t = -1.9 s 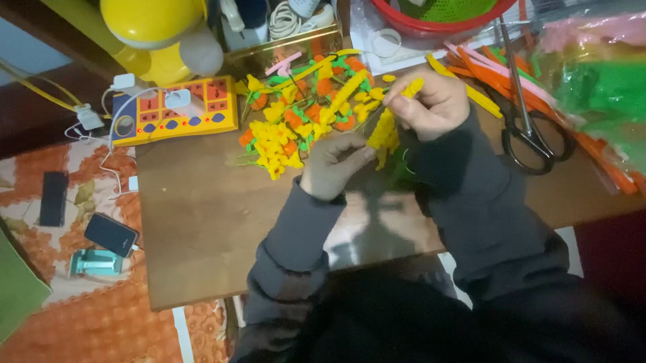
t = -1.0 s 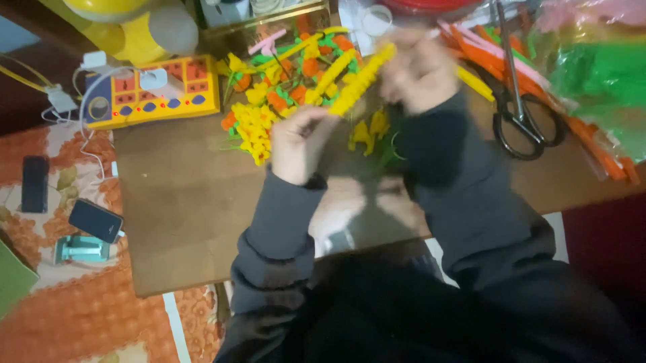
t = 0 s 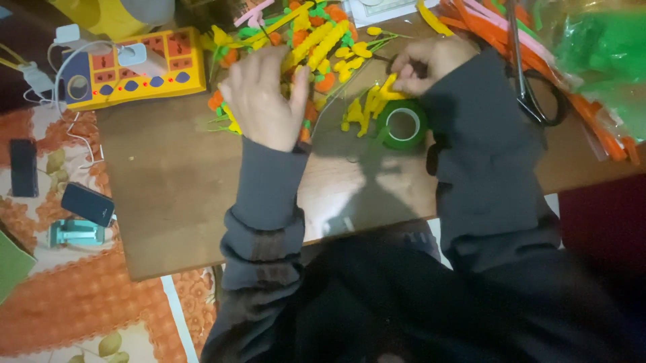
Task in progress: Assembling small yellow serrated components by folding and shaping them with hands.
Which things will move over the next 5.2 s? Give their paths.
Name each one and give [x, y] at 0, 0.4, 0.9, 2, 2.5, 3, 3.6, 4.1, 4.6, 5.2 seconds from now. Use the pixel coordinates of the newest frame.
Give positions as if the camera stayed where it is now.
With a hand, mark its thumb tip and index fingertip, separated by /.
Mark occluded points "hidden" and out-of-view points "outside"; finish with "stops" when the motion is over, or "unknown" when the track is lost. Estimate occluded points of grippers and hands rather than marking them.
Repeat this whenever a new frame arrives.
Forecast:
bunch of short yellow pipe cleaners: [384, 94] [383, 93] [383, 97] [317, 71] [356, 67] [404, 98] [406, 93] [335, 43] [301, 46] [311, 52]
single short yellow pipe cleaner: hidden hidden hidden [339, 72] [425, 49] [448, 28] [441, 30] [438, 25] [337, 37] [343, 29]
left hand: [303, 67]/[286, 49] [370, 106]/[363, 96] [369, 118]/[366, 92] [318, 78]/[316, 68] [344, 90]/[342, 73] [382, 110]/[386, 93] [375, 98]/[376, 98] [342, 74]/[342, 64] [318, 72]/[324, 60] [323, 76]/[331, 65]
right hand: [395, 81]/[396, 69] [402, 97]/[395, 84] [394, 96]/[390, 84] [343, 67]/[340, 52] [440, 22]/[435, 17] outside [461, 5]/outside [457, 3]/outside [340, 26]/[339, 13] [336, 50]/[333, 13]

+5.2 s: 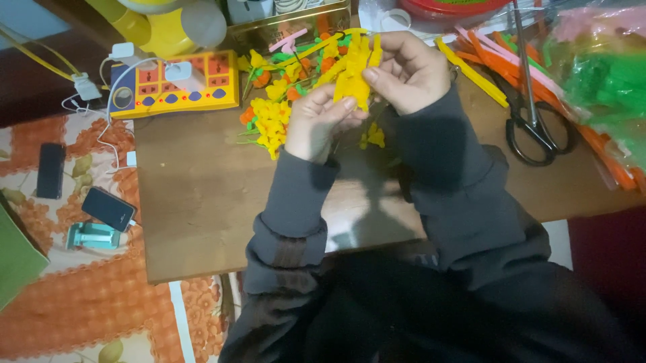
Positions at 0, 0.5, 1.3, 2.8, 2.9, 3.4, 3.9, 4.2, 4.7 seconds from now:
bunch of short yellow pipe cleaners: [352, 76] [362, 79] [368, 81] [373, 87] [376, 87] [372, 83] [367, 81] [363, 81] [354, 76]
single short yellow pipe cleaner: [374, 58] [382, 73] [384, 69] [399, 71] [403, 71] [400, 72] [390, 83] stops
left hand: [351, 99]/[358, 90] [355, 105]/[361, 100] [340, 94]/[355, 78] [358, 110]/[353, 126] [358, 109]/[340, 126] [353, 100]/[355, 87] [354, 96]/[359, 89] [360, 99]/[365, 97] [352, 96]/[355, 84]
right hand: [368, 77]/[366, 45] [374, 77]/[366, 64] [370, 83]/[358, 75] [384, 67]/[372, 56] [391, 69]/[377, 55] [388, 70]/[378, 57] [379, 72]/[380, 49] [374, 70]/[378, 61] [379, 72]/[390, 36]

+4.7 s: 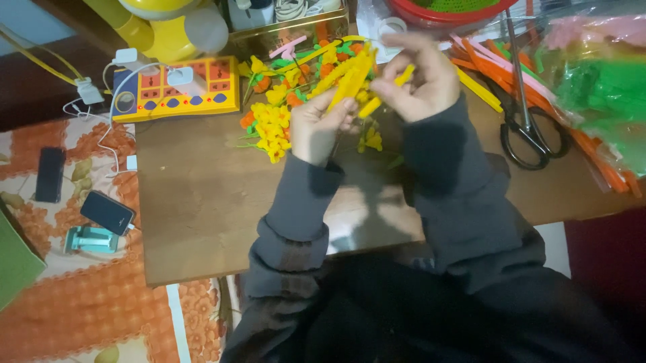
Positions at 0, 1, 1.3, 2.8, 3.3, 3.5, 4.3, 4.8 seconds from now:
bunch of short yellow pipe cleaners: [352, 81] [357, 76] [370, 105] [367, 91] [367, 90] [367, 89] [364, 94] [359, 96]
single short yellow pipe cleaner: [387, 91] [394, 105] hidden hidden hidden hidden hidden hidden
left hand: [350, 101]/[353, 88] [344, 104]/[345, 90] [364, 121]/[367, 104] [339, 100]/[341, 87] [333, 95]/[343, 85] [337, 97]/[346, 82] [342, 101]/[344, 87] [349, 103]/[351, 93]
right hand: [376, 77]/[387, 43] [424, 65]/[427, 39] [377, 99]/[375, 82] [369, 103]/[365, 84] [368, 100]/[368, 80] [368, 95]/[369, 76] [364, 98]/[361, 83] [362, 101]/[359, 89]

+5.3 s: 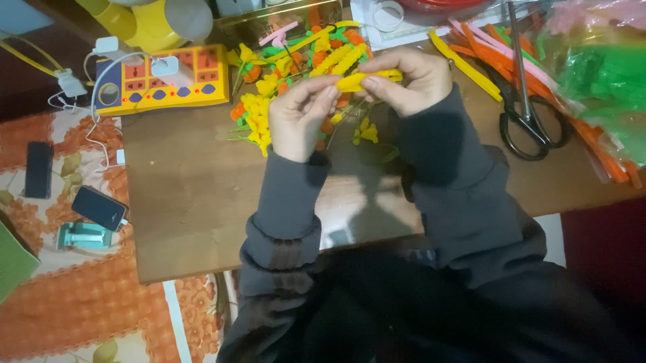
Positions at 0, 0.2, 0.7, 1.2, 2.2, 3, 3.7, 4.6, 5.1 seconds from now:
bunch of short yellow pipe cleaners: [360, 82] [359, 83] [349, 89] [349, 87] [351, 91] [350, 88] [348, 90] [348, 90] [349, 95]
left hand: [335, 92]/[338, 81] [335, 91]/[338, 81] [342, 91]/[343, 81] [341, 92]/[341, 82] [347, 94]/[348, 87] [343, 95]/[341, 83] [344, 94]/[342, 83] [343, 95]/[342, 87] [349, 99]/[347, 92]
right hand: [365, 84]/[363, 70] [364, 81]/[361, 71] [355, 85]/[352, 77] [359, 89]/[357, 77] [355, 89]/[355, 82] [356, 87]/[354, 78] [353, 96]/[350, 81] [351, 89]/[351, 83] [352, 94]/[350, 87]

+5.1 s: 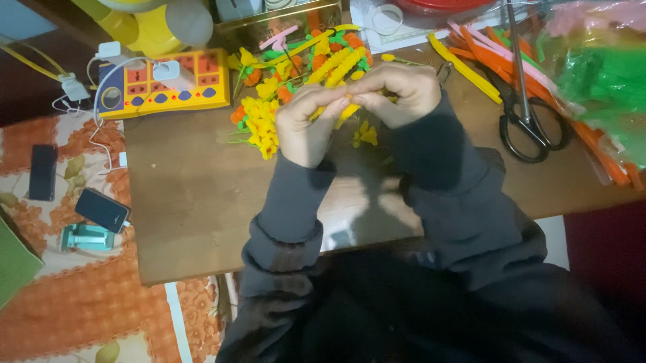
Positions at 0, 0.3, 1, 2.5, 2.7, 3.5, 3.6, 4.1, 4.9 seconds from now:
bunch of short yellow pipe cleaners: [348, 98] [351, 93] [344, 66] [345, 73] [344, 75] [343, 76] [341, 75] [345, 75] [348, 75]
left hand: [348, 101]/[347, 95] [350, 98]/[350, 88] [315, 82]/[314, 67] [317, 84]/[320, 60] [305, 79]/[315, 66] [307, 81]/[311, 64] [290, 78]/[308, 64] [308, 82]/[316, 69] [314, 87]/[314, 72]
right hand: [351, 97]/[349, 90] [355, 88]/[354, 84] [367, 78]/[384, 32] [378, 64]/[374, 52] [378, 65]/[373, 51] [375, 67]/[371, 54] [378, 67]/[374, 54] [379, 70]/[376, 56] [378, 70]/[369, 51]

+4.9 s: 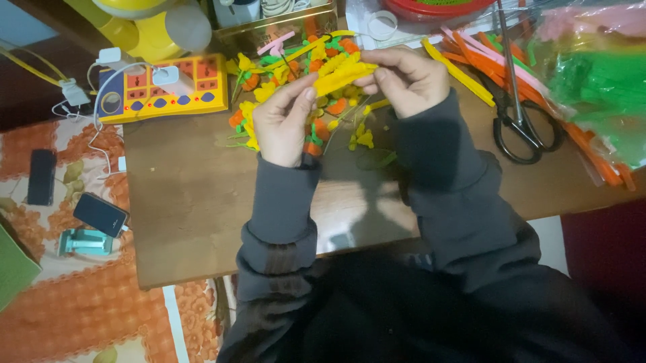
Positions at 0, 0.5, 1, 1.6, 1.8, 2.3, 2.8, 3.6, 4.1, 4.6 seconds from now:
bunch of short yellow pipe cleaners: [343, 79] [339, 83] [336, 84] [335, 83] stops
left hand: [311, 91]/[310, 76] [306, 89]/[308, 75] [305, 91]/[304, 75] [311, 94]/[306, 74] [309, 95]/[308, 75] [306, 91]/[308, 75] [298, 88]/[301, 79] [314, 91]/[300, 69] [305, 90]/[302, 74] [299, 89]/[304, 85]

